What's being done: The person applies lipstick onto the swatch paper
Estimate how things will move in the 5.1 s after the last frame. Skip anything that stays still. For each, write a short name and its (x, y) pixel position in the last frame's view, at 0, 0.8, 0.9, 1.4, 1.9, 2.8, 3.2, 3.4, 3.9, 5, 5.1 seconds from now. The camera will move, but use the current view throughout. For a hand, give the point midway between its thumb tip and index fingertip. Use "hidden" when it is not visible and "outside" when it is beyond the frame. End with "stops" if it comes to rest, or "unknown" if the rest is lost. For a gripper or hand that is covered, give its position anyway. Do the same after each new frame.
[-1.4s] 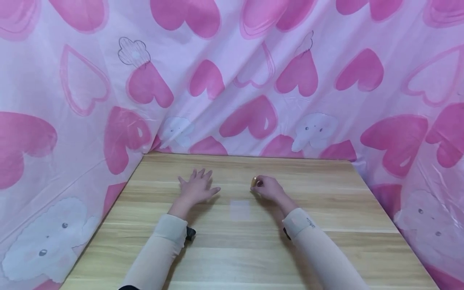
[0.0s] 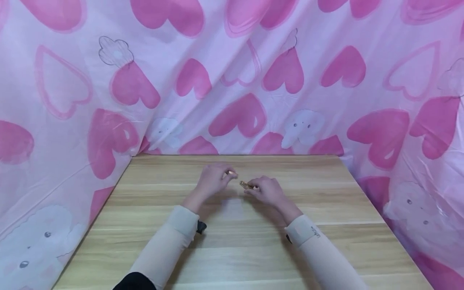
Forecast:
gold lipstick tube: (248, 186) (256, 177) (256, 177) (252, 176) (242, 176) (240, 178) stops
gold lipstick cap: (231, 173) (242, 181) (242, 181) (237, 184) stops
right hand: (246, 192) (254, 181) (253, 181) (249, 179) (238, 180) stops

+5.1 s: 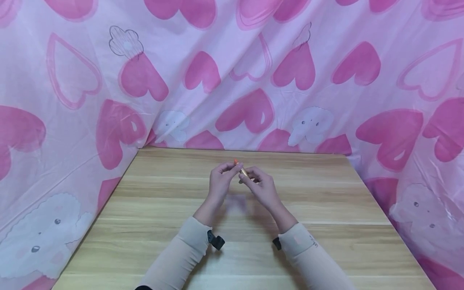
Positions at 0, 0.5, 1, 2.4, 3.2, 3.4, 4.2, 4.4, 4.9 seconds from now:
gold lipstick tube: (244, 172) (244, 172) (245, 171) (242, 196) (240, 196) (240, 197) (240, 203) (240, 203) (242, 195)
left hand: (242, 166) (243, 166) (239, 170) (230, 203) (229, 203) unknown
right hand: (241, 175) (241, 173) (244, 175) (244, 200) (240, 200) (239, 201) (239, 208) (239, 209) (242, 200)

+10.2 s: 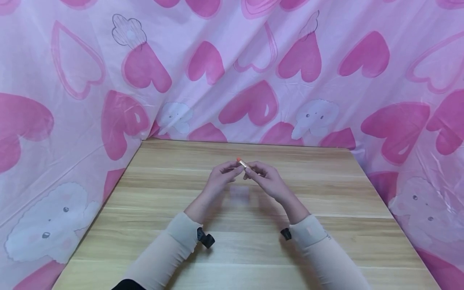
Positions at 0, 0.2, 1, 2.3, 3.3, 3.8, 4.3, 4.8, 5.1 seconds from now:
gold lipstick tube: (244, 165) (242, 165) (243, 166) (244, 168) (253, 163) (260, 163) (259, 163) (256, 164) (254, 164)
gold lipstick cap: (248, 172) (248, 172) (248, 172) (248, 172) (248, 172) (247, 171) (246, 169) (245, 155) (241, 154)
left hand: (244, 166) (245, 165) (246, 166) (246, 165) (249, 156) (253, 172) (253, 170) (245, 151) (241, 150)
right hand: (245, 171) (244, 171) (246, 177) (244, 179) (253, 167) (260, 167) (259, 167) (256, 168) (254, 169)

